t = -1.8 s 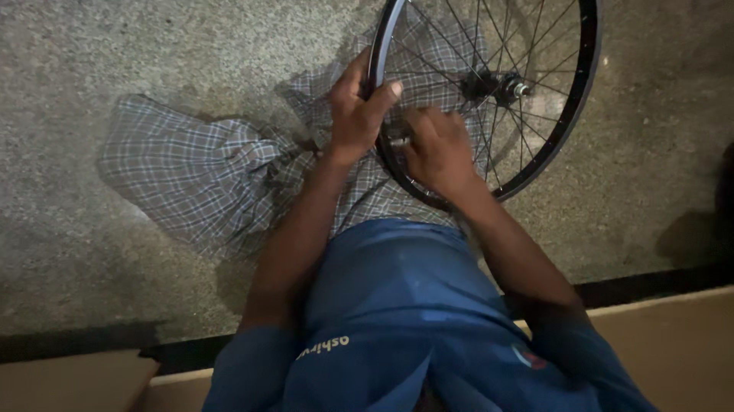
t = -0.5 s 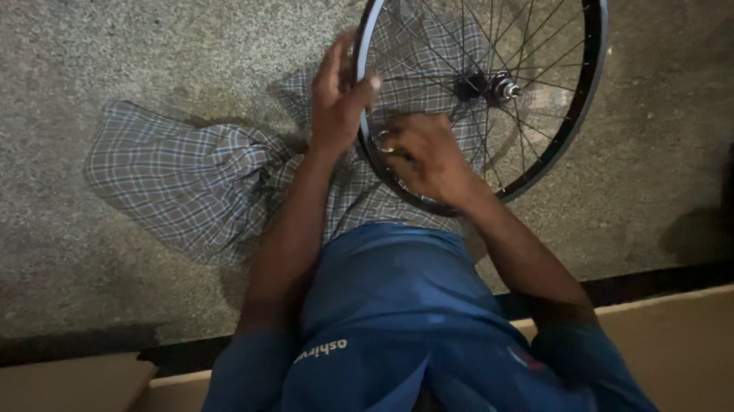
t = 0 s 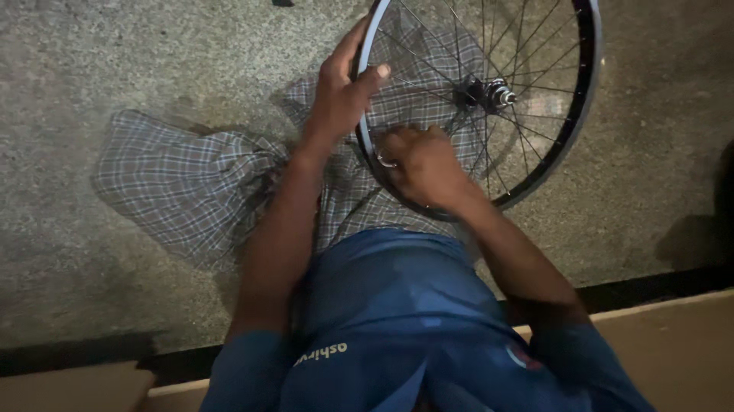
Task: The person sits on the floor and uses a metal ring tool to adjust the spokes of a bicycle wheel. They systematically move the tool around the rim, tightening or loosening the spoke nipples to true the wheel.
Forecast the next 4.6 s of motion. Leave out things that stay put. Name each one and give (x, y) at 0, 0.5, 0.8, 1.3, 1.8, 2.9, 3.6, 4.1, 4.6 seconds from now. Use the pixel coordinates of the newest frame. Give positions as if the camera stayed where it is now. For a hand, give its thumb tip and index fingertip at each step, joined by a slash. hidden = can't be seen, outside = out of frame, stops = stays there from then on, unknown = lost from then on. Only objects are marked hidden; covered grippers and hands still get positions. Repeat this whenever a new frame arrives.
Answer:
metal ring spoke wrench: (388, 157) (400, 134) (377, 144) (387, 155) (382, 153) (383, 148) (383, 155) (385, 158) (390, 157)
left hand: (385, 70)/(372, 15) (376, 77)/(364, 25) (371, 84)/(357, 37) (374, 74)/(363, 27) (371, 74)/(360, 26) (373, 74)/(359, 23) (376, 75)/(359, 26) stops
right hand: (397, 167)/(389, 145) (403, 137)/(402, 121) (382, 146)/(379, 136) (395, 166)/(383, 145) (394, 163)/(385, 145) (394, 156)/(383, 138) (396, 166)/(385, 143) (393, 174)/(385, 155) (396, 154)/(386, 138)

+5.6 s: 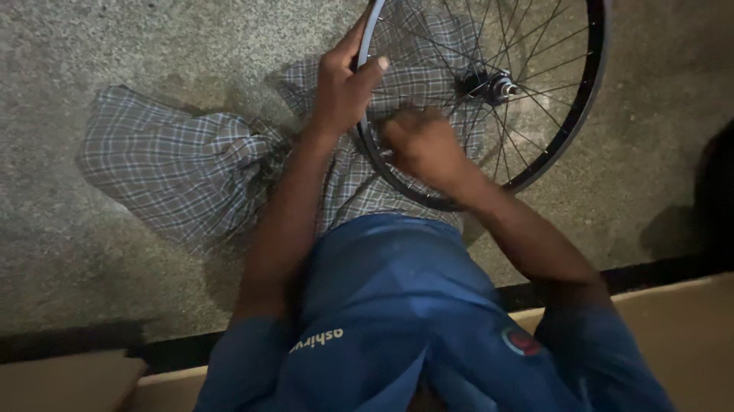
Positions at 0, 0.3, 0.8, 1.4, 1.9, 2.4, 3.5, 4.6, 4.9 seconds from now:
black spoked bicycle wheel: (485, 86) (488, 83) (488, 86) (487, 87) (487, 85) (490, 84) (485, 84) (492, 55) (488, 67)
metal ring spoke wrench: (387, 145) (389, 143) (394, 147) (387, 148) (392, 150) (393, 144) (392, 142) (382, 130) (378, 135)
left hand: (383, 63)/(372, 4) (384, 62)/(372, 2) (394, 61)/(380, 0) (382, 63)/(370, 1) (395, 59)/outside (392, 62)/(377, 1) (371, 66)/(361, 13) (361, 61)/(341, 11) (366, 63)/(351, 14)
right hand: (390, 151)/(385, 133) (403, 162)/(400, 142) (401, 159)/(394, 140) (388, 149)/(389, 139) (402, 166)/(396, 140) (406, 158)/(407, 140) (398, 148)/(393, 133) (389, 145)/(385, 126) (389, 141)/(384, 125)

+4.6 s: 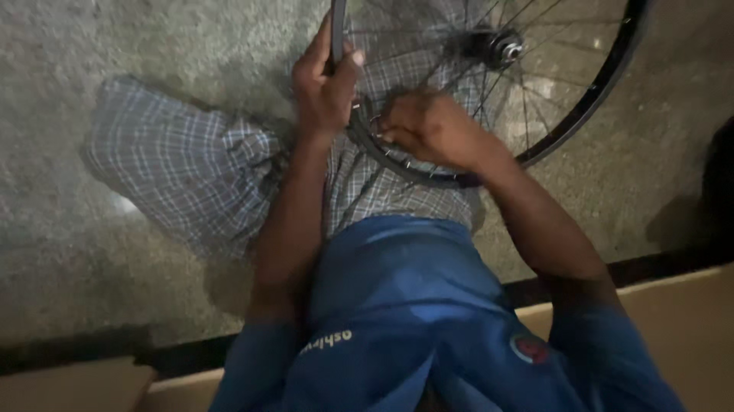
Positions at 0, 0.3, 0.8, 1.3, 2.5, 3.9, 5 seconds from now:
black spoked bicycle wheel: (492, 47) (488, 60) (491, 58) (491, 64) (485, 62) (490, 58) (489, 65)
left hand: (357, 56)/(336, 5) (362, 57)/(346, 7) (359, 57)/(339, 3) (360, 57)/(340, 3) (358, 62)/(339, 10) (378, 53)/outside (379, 59)/outside
right hand: (387, 142)/(382, 123) (388, 137)/(382, 121) (386, 140)/(381, 119) (390, 146)/(382, 124) (386, 147)/(377, 122) (406, 143)/(392, 124) (395, 151)/(387, 122)

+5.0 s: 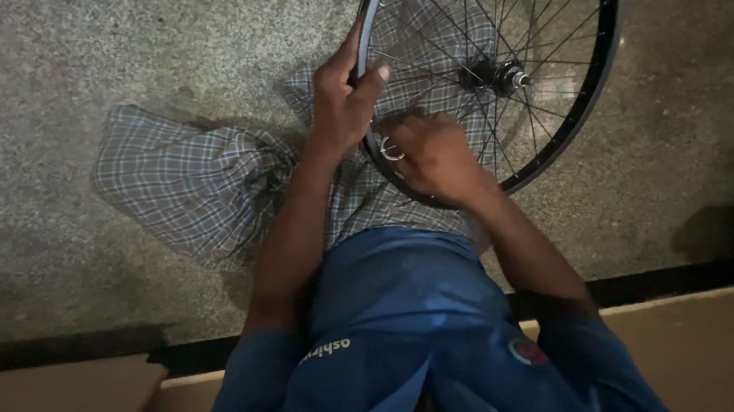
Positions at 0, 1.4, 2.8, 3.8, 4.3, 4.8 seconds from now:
metal ring spoke wrench: (392, 148) (378, 143) (375, 144) (378, 142) (384, 141) (394, 122)
left hand: (382, 73)/(362, 13) (369, 70)/(352, 14) (364, 72)/(345, 20) (369, 72)/(352, 18) (372, 71)/(341, 13) (385, 68)/(369, 12)
right hand: (399, 162)/(390, 134) (383, 147)/(374, 123) (384, 161)/(368, 125) (387, 152)/(377, 137) (394, 164)/(388, 144) (406, 152)/(401, 133)

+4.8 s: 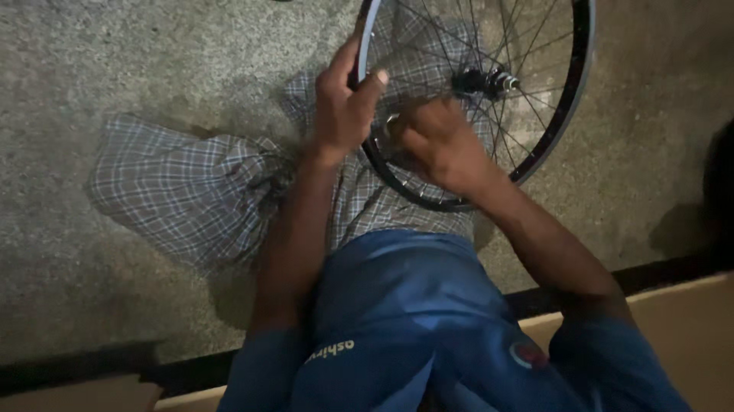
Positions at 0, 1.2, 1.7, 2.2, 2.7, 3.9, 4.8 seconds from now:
metal ring spoke wrench: (392, 126) (390, 141) (385, 138) (383, 143) (385, 139) (386, 128) (379, 145)
left hand: (384, 73)/(367, 18) (383, 77)/(366, 21) (384, 77)/(366, 20) (382, 78)/(363, 27) (377, 79)/(359, 26) (372, 82)/(350, 33) (361, 69)/(343, 26)
right hand: (404, 155)/(400, 137) (404, 156)/(394, 136) (385, 142)/(388, 127) (386, 144)/(389, 131) (393, 158)/(392, 139) (388, 126)/(386, 112) (391, 157)/(385, 138)

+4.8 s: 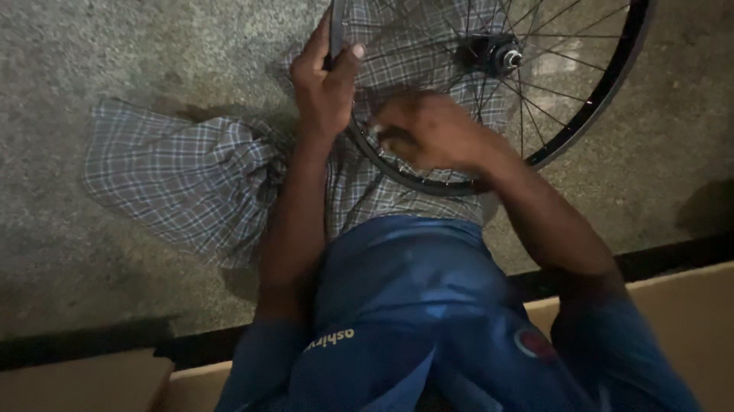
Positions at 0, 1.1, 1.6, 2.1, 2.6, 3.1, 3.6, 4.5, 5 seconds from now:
metal ring spoke wrench: (376, 134) (377, 137) (371, 141) (372, 137) (374, 135) (374, 133) (379, 134) (386, 136) (402, 131)
left hand: (355, 54)/(335, 8) (359, 56)/(342, 14) (359, 53)/(340, 11) (358, 55)/(339, 10) (357, 56)/(337, 9) (359, 54)/(343, 13) (357, 54)/(339, 12) (366, 51)/outside (384, 56)/(357, 1)
right hand: (389, 147)/(382, 127) (377, 133)/(374, 117) (381, 138)/(379, 124) (383, 144)/(371, 122) (383, 151)/(377, 123) (380, 144)/(369, 112) (381, 138)/(381, 126) (391, 154)/(387, 138) (403, 135)/(402, 125)

